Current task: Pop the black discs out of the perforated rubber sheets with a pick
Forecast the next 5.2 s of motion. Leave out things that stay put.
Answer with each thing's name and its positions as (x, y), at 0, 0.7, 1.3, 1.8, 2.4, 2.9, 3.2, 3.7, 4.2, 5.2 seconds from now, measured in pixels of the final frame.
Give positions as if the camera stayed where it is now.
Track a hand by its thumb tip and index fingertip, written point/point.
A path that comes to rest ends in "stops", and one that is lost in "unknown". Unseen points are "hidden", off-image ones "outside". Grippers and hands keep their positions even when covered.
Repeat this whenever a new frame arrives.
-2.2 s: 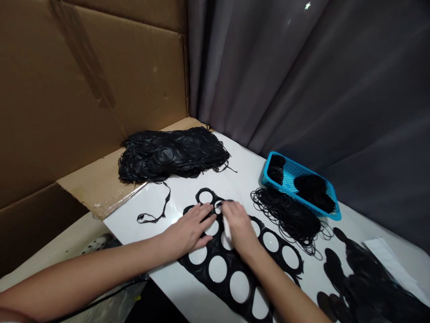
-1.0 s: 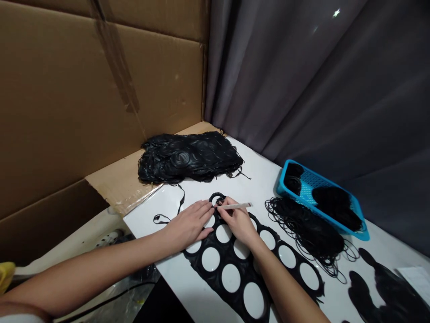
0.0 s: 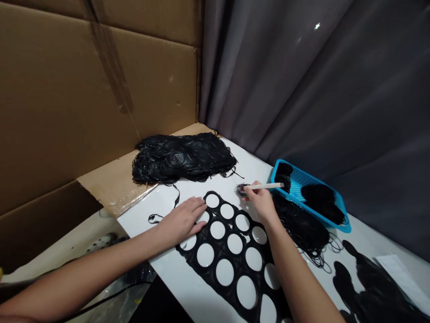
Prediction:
white pick tool: (263, 187) (219, 224) (229, 198) (254, 216) (238, 234) (225, 250) (286, 219) (261, 253) (263, 247) (263, 274)
perforated black rubber sheet: (239, 255) (247, 259) (243, 254) (244, 259) (249, 261) (244, 256) (245, 263) (245, 258) stops
bunch of black rubber rings: (242, 189) (202, 218) (228, 194) (228, 213) (218, 226) (218, 220) (260, 213) (238, 240) (249, 223) (238, 264)
left hand: (206, 220)/(209, 208) (195, 237)/(200, 229) (195, 235)/(199, 229) (207, 254)/(215, 239) (207, 252)/(215, 239) (207, 251)/(215, 238) (209, 250)/(217, 240) (222, 269)/(232, 252) (221, 268)/(233, 253) (215, 301)/(226, 284)
right hand: (246, 184)/(251, 191) (205, 223)/(208, 231) (232, 201)/(226, 205) (231, 214)/(235, 219) (222, 233)/(222, 238) (229, 230)/(219, 226) (266, 212)/(267, 219) (242, 246)/(245, 256) (260, 234)/(251, 229) (237, 271)/(244, 282)

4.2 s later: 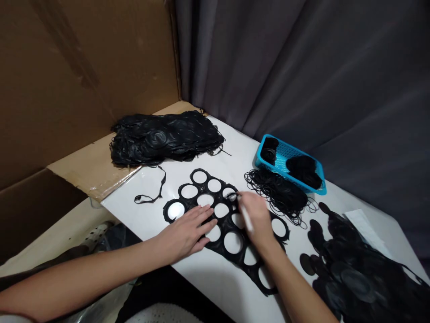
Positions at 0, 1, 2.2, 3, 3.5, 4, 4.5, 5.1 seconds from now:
white pick tool: (245, 215) (243, 237) (255, 205) (208, 244) (248, 187) (203, 193) (194, 218) (191, 227)
bunch of black rubber rings: (232, 196) (222, 232) (227, 207) (195, 225) (232, 183) (184, 196) (176, 215) (175, 217)
left hand: (208, 238)/(218, 224) (202, 264)/(212, 249) (192, 268)/(206, 257) (184, 257)/(195, 247) (182, 261)/(194, 251) (172, 244)/(181, 236) stops
right hand: (243, 204)/(235, 202) (220, 237)/(227, 245) (230, 205)/(239, 211) (196, 239)/(196, 249) (231, 183)/(236, 190) (185, 200)/(193, 203) (179, 222)/(185, 229) (180, 225)/(183, 234)

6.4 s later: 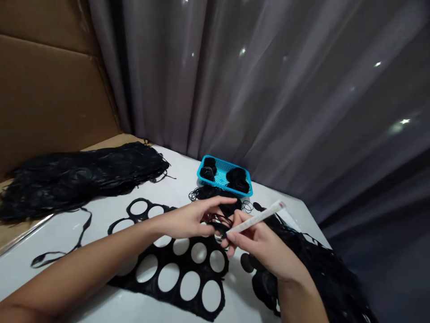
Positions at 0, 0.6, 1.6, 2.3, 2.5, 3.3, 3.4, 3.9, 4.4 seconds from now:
white pick tool: (254, 220) (255, 206) (243, 210) (242, 206) (246, 195) (215, 157) (221, 157) (245, 237) (242, 240)
perforated black rubber sheet: (169, 257) (169, 257) (169, 257) (168, 252) (166, 250) (166, 251) (164, 253) (165, 248) (167, 252)
bunch of black rubber rings: (220, 224) (223, 220) (222, 224) (224, 215) (230, 197) (209, 169) (211, 172) stops
left hand: (221, 233)/(238, 202) (221, 204)/(219, 197) (222, 208)/(222, 204) (200, 230)/(207, 216) (186, 257)/(202, 238) (187, 262)/(200, 241) (188, 261)/(200, 241) (199, 267)/(211, 246) (208, 283)/(220, 255)
right hand: (227, 231)/(234, 236) (238, 213)/(247, 217) (228, 218)/(235, 220) (227, 210)/(234, 212) (229, 195)/(237, 198) (208, 160)/(210, 161) (211, 159)/(213, 160) (227, 236)/(228, 241) (226, 237)/(227, 244)

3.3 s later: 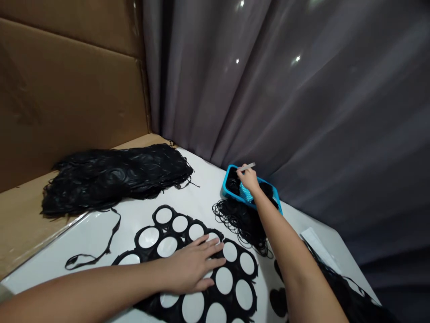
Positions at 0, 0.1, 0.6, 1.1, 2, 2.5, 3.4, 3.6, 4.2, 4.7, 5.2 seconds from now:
white pick tool: (246, 167) (254, 168) (283, 270) (277, 271) (307, 270) (283, 315) (328, 311) outside outside outside outside
bunch of black rubber rings: hidden hidden hidden hidden (276, 258) (258, 292) (285, 294) outside outside (276, 322) (268, 307)
left hand: (215, 285)/(228, 262) (215, 283)/(228, 262) (227, 295)/(242, 271) (236, 315)/(250, 283) outside/(270, 322) outside/(252, 322) outside outside outside outside outside
right hand: (237, 169)/(239, 171) (242, 169)/(243, 171) (261, 264)/(260, 268) (258, 264)/(258, 272) (281, 262)/(284, 271) (260, 305)/(257, 309) (298, 288)/(298, 299) outside outside outside (277, 313)/(279, 317)

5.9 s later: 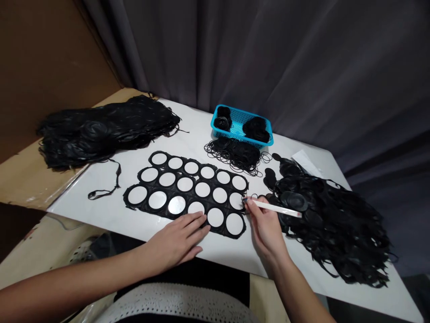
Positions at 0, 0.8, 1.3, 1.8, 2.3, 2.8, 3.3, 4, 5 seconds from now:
white pick tool: (275, 208) (283, 213) (226, 227) (239, 227) (238, 223) (233, 235) (261, 183) (237, 197) (248, 173)
bunch of black rubber rings: (248, 203) (254, 202) (195, 231) (224, 225) (219, 218) (217, 222) (239, 182) (219, 194) (231, 174)
left hand: (201, 246)/(211, 229) (194, 245)/(211, 218) (201, 252)/(205, 229) (195, 239)/(205, 238) (201, 247)/(209, 230) (199, 247)/(209, 231) (201, 245)/(211, 225) (208, 228)/(215, 206) (210, 221)/(216, 195)
right hand: (248, 198)/(254, 207) (262, 202)/(265, 201) (196, 227)/(203, 235) (236, 228)/(236, 226) (217, 224)/(220, 232) (216, 231)/(214, 238) (243, 182)/(242, 186) (220, 198)/(220, 203) (230, 172)/(233, 179)

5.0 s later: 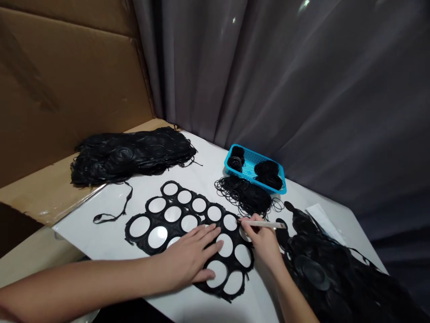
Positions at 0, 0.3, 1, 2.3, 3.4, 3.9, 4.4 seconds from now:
white pick tool: (262, 224) (247, 227) (264, 219) (221, 237) (226, 243) (211, 261) (279, 221)
bunch of black rubber rings: (243, 221) (231, 221) (258, 207) (213, 214) (209, 235) (207, 234) (252, 215)
left hand: (213, 276)/(224, 244) (217, 269)/(226, 239) (212, 268)/(226, 240) (201, 249)/(209, 225) (190, 273)/(202, 248) stops
right hand: (243, 219)/(245, 228) (231, 224)/(231, 229) (261, 215)/(256, 216) (220, 221)/(214, 221) (207, 241)/(212, 251) (207, 247)/(202, 255) (255, 211)/(261, 220)

